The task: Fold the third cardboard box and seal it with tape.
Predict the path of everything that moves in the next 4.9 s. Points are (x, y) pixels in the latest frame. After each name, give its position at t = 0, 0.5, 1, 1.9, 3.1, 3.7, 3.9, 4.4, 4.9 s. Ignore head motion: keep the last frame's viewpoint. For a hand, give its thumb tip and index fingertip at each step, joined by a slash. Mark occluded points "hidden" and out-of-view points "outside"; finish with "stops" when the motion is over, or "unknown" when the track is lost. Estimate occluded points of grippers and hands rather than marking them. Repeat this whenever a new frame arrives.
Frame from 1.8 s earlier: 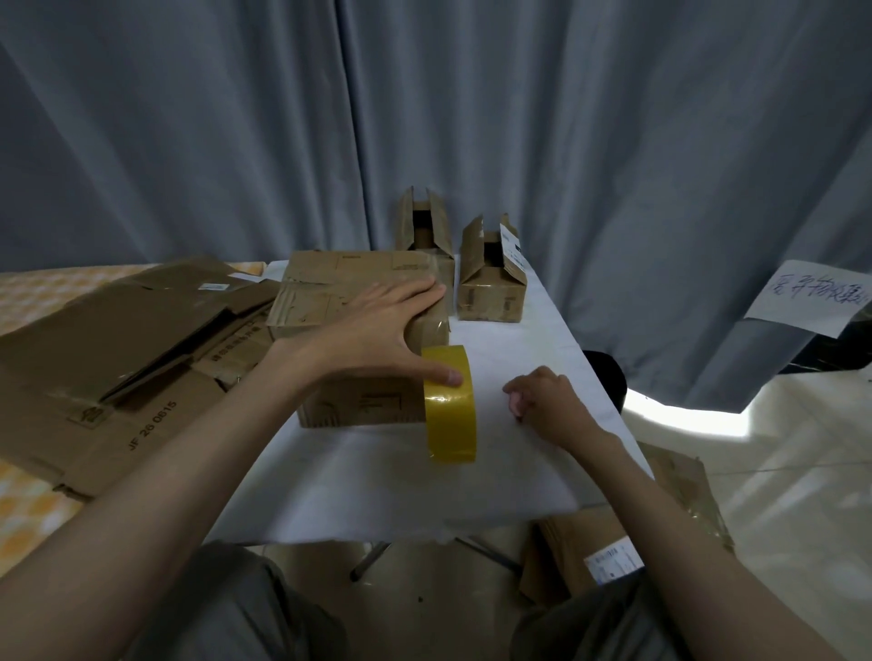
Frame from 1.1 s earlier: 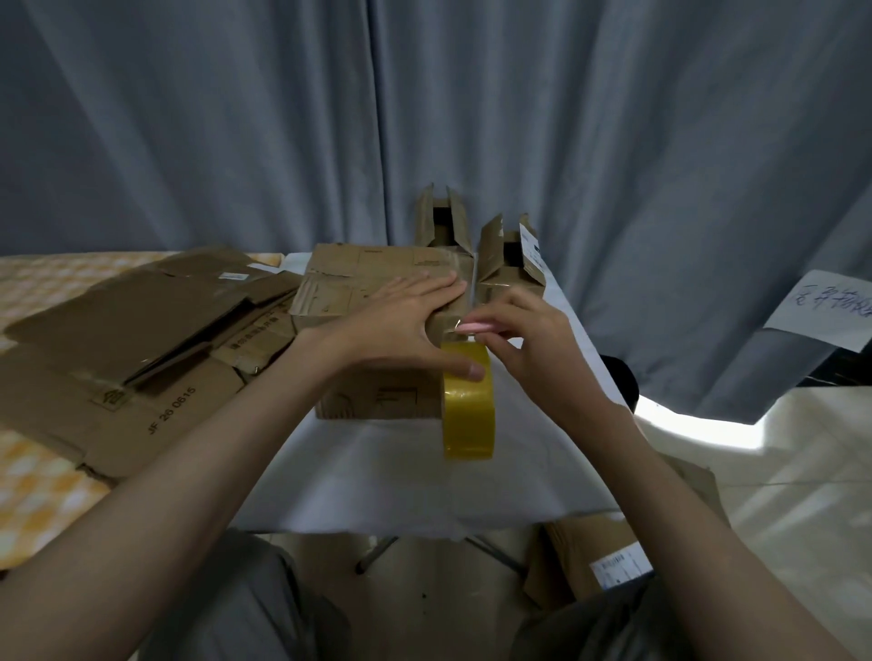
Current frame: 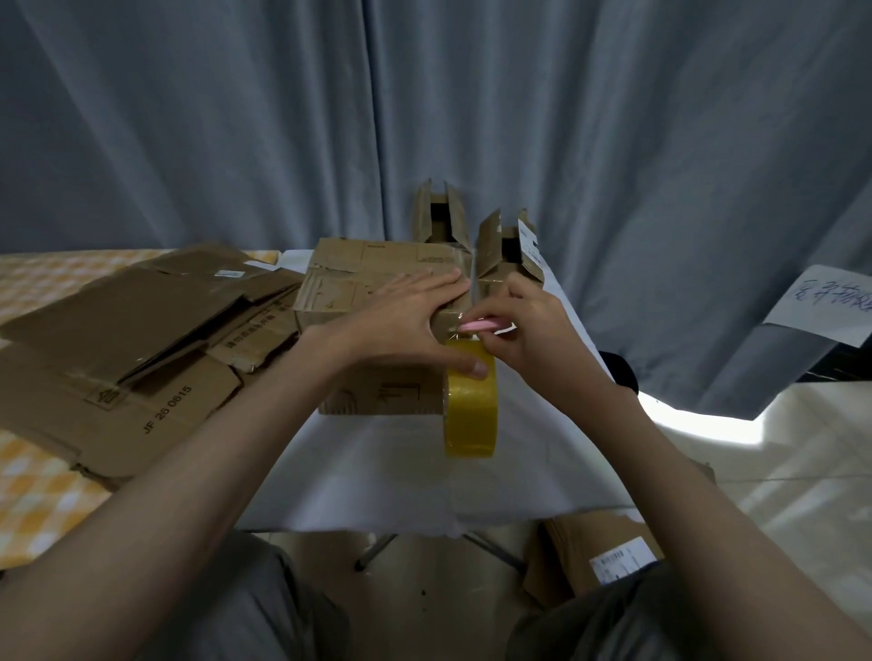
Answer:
yellow tape roll: (470, 398) (482, 413) (483, 416) (512, 388) (520, 376) (516, 378) (518, 381) (520, 389) (515, 390)
small pink box cutter: (480, 326) (542, 392) hidden hidden hidden hidden hidden hidden hidden
left hand: (483, 366)/(468, 274) (474, 371)/(466, 265) (481, 331)/(467, 269) (451, 275)/(457, 293) (548, 346)/(530, 310) (518, 322)/(523, 325) (514, 327)/(517, 332) (509, 329)/(503, 333) (516, 339)/(518, 333)
right hand: (480, 330)/(466, 315) (528, 388)/(538, 380) (480, 377)/(488, 360) (522, 376)/(527, 346) (518, 382)/(538, 344) (509, 394)/(534, 354) (508, 400)/(532, 357) (508, 411)/(528, 366) (509, 402)/(530, 363)

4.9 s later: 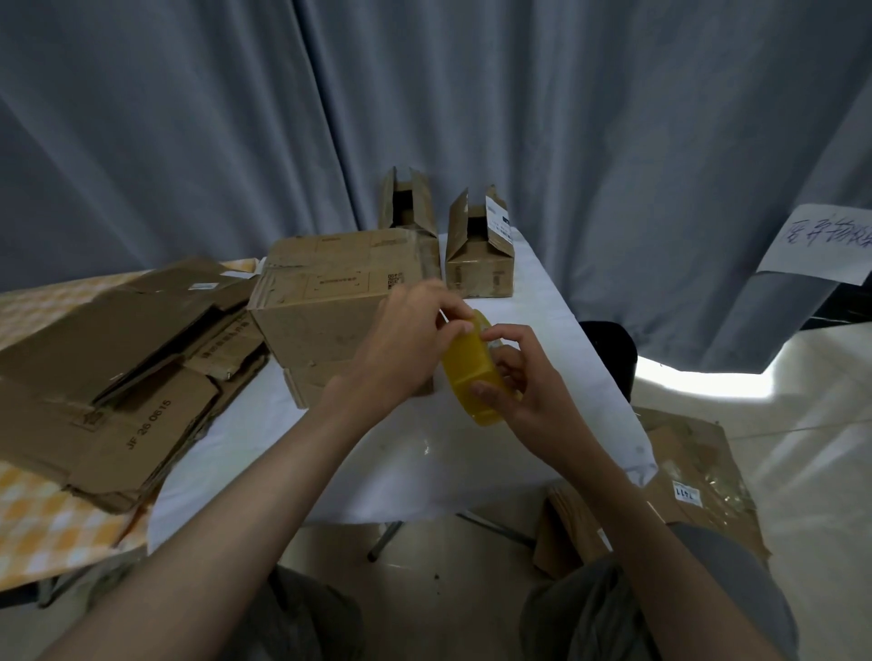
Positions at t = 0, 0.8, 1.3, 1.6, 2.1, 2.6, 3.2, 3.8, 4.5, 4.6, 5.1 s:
large brown cardboard box: (341, 313) (341, 313) (341, 313) (341, 313) (341, 313) (341, 313) (341, 313) (347, 318) (372, 330) stops
yellow tape roll: (474, 368) (482, 376) (478, 386) (478, 390) (484, 398) (471, 432) (374, 432) (299, 391) (352, 407) (366, 408) (338, 434)
left hand: (470, 316)/(473, 310) (458, 315)/(456, 322) (453, 330)/(452, 329) (450, 330)/(449, 329) (452, 361)/(444, 341) (413, 357)/(416, 305) (311, 329)/(306, 273) (261, 288)/(259, 255) (301, 302)/(301, 269) (306, 302)/(308, 269) (259, 281)/(245, 244)
right hand: (469, 381)/(484, 339) (480, 366)/(480, 336) (477, 367)/(474, 340) (476, 365)/(472, 341) (473, 370)/(479, 332) (447, 367)/(457, 375) (350, 373)/(369, 350) (264, 381)/(272, 384) (327, 398)/(333, 397) (341, 394)/(345, 396) (313, 396)/(306, 410)

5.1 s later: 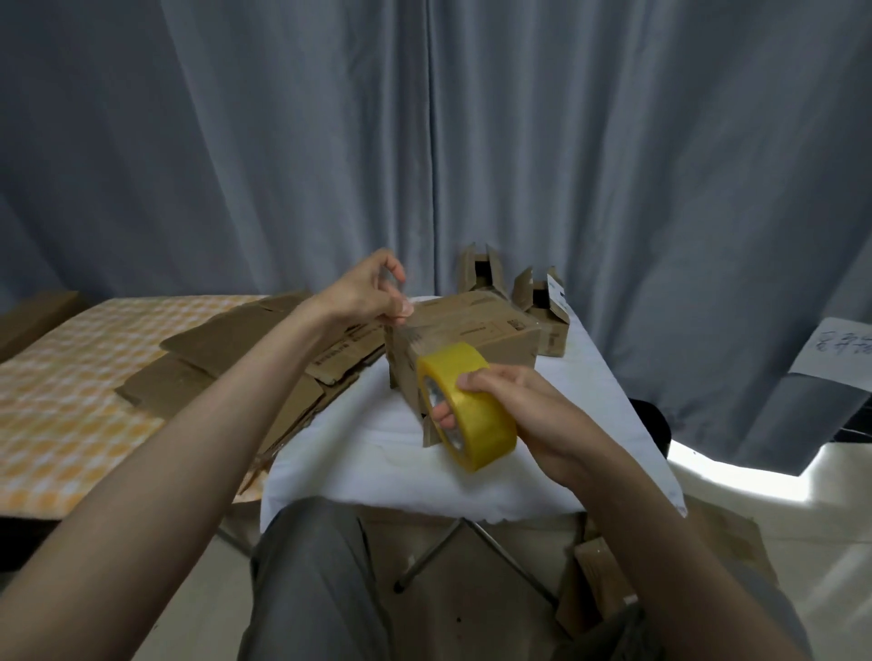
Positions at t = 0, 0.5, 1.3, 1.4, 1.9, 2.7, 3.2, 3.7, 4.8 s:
large brown cardboard box: (462, 360) (462, 360) (462, 360) (462, 360) (462, 360) (463, 351) (467, 343) (461, 337) (454, 336)
yellow tape roll: (466, 406) (458, 396) (451, 398) (451, 398) (448, 394) (464, 425) (447, 424) (435, 420) (433, 418)
small pink box cutter: (572, 419) (572, 419) (572, 419) (572, 419) (572, 419) (572, 419) (572, 419) (572, 419) (523, 406)
left hand: (401, 307)/(398, 281) (378, 296)/(377, 274) (379, 303)/(376, 287) (384, 303)/(379, 289) (408, 312)/(404, 318) (430, 331)/(404, 301) (430, 327)/(407, 294) (437, 343)/(416, 322) (442, 405)/(411, 316)
right hand: (458, 376)/(443, 390) (443, 349)/(433, 371) (429, 331)/(425, 373) (429, 332)/(425, 372) (424, 333)/(420, 375) (453, 373)/(444, 398) (447, 401)/(448, 410) (433, 407)/(430, 407) (519, 405)/(519, 413)

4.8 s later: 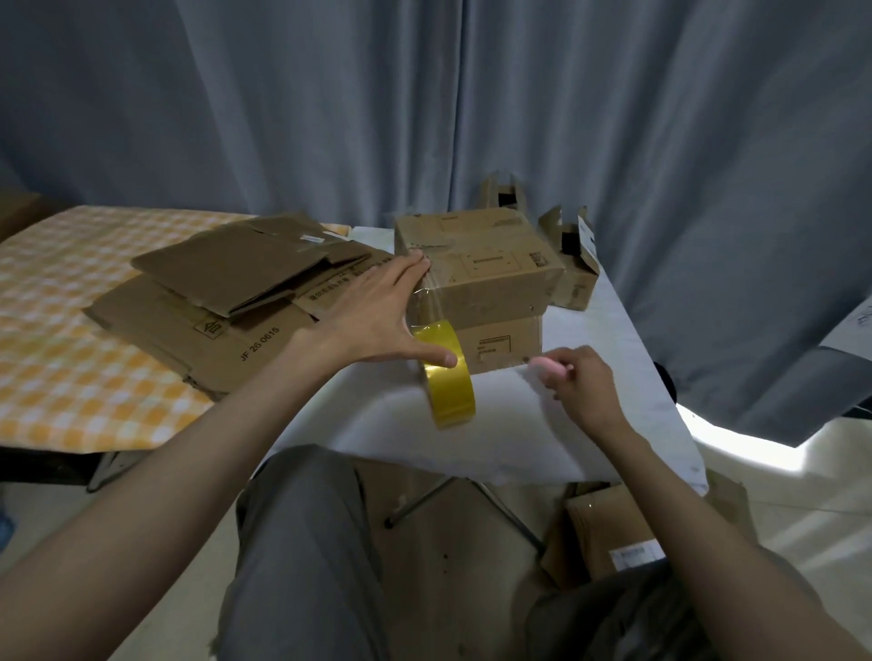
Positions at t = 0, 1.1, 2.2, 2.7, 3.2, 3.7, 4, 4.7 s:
yellow tape roll: (444, 373) (445, 374) (446, 372) (446, 373) (445, 377) (500, 376) (526, 377) (494, 369)
small pink box cutter: (549, 368) (431, 318) hidden (526, 404) stops
left hand: (457, 360)/(426, 252) (458, 359)/(425, 257) (457, 360)/(423, 255) (459, 357)/(420, 256) (426, 307)/(414, 279) (437, 316)/(427, 299) (426, 306)/(421, 283) (467, 306)/(451, 276)
right hand: (539, 364)/(537, 372) (433, 328)/(426, 317) (484, 328)/(480, 327) (420, 322)/(419, 317) (415, 336)/(419, 331) (444, 341)/(456, 329) (479, 337)/(483, 333) (499, 326)/(483, 320)

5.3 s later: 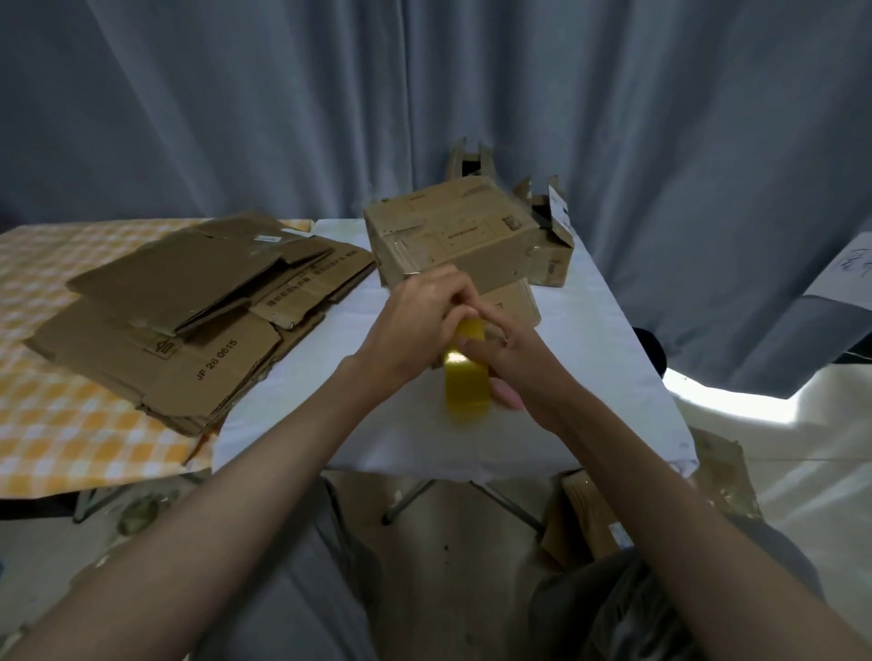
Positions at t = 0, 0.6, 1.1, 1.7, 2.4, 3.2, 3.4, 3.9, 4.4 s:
large brown cardboard box: (454, 256) (454, 256) (454, 256) (456, 257) (451, 256) (449, 259) (447, 258) (408, 266) (403, 291)
yellow tape roll: (466, 368) (501, 337) (570, 352) (591, 362) stops
left hand: (468, 306)/(469, 310) (472, 260)/(476, 254) (536, 305)/(530, 269) (434, 264)/(431, 238) (425, 293)/(416, 248) (413, 286)/(395, 251) (401, 278)/(386, 246) (350, 254)/(337, 238) (327, 285)/(316, 265)
right hand: (456, 335)/(454, 302) (497, 312)/(502, 303) (570, 346)/(586, 315) (516, 302)/(514, 298) (432, 268)/(430, 247) (514, 220)/(519, 212) (514, 227)/(521, 215) (485, 248)/(488, 232) (481, 254)/(493, 270)

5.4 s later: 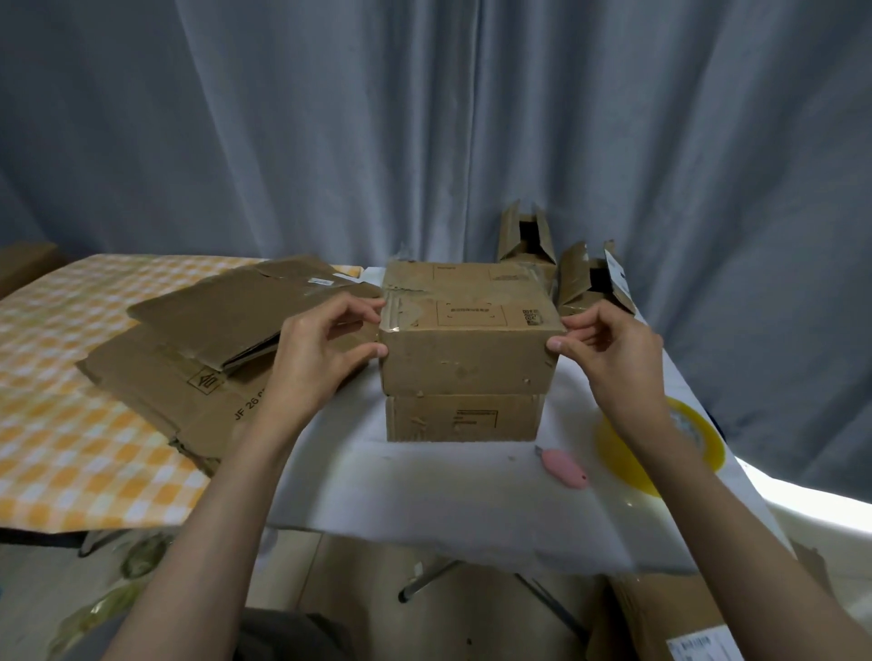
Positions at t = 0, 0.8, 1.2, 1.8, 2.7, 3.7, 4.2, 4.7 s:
left hand: (386, 352)/(377, 321) (402, 347)/(382, 327) (490, 311)/(505, 295) (538, 268)/(529, 276) (489, 277)/(479, 251) (391, 254)/(402, 276) (383, 273)/(381, 259) (401, 326)/(371, 281)
right hand: (550, 341)/(564, 328) (552, 308)/(561, 325) (545, 311)/(546, 316) (554, 305)/(549, 325) (563, 324)/(572, 315) (428, 267)/(408, 250) stops

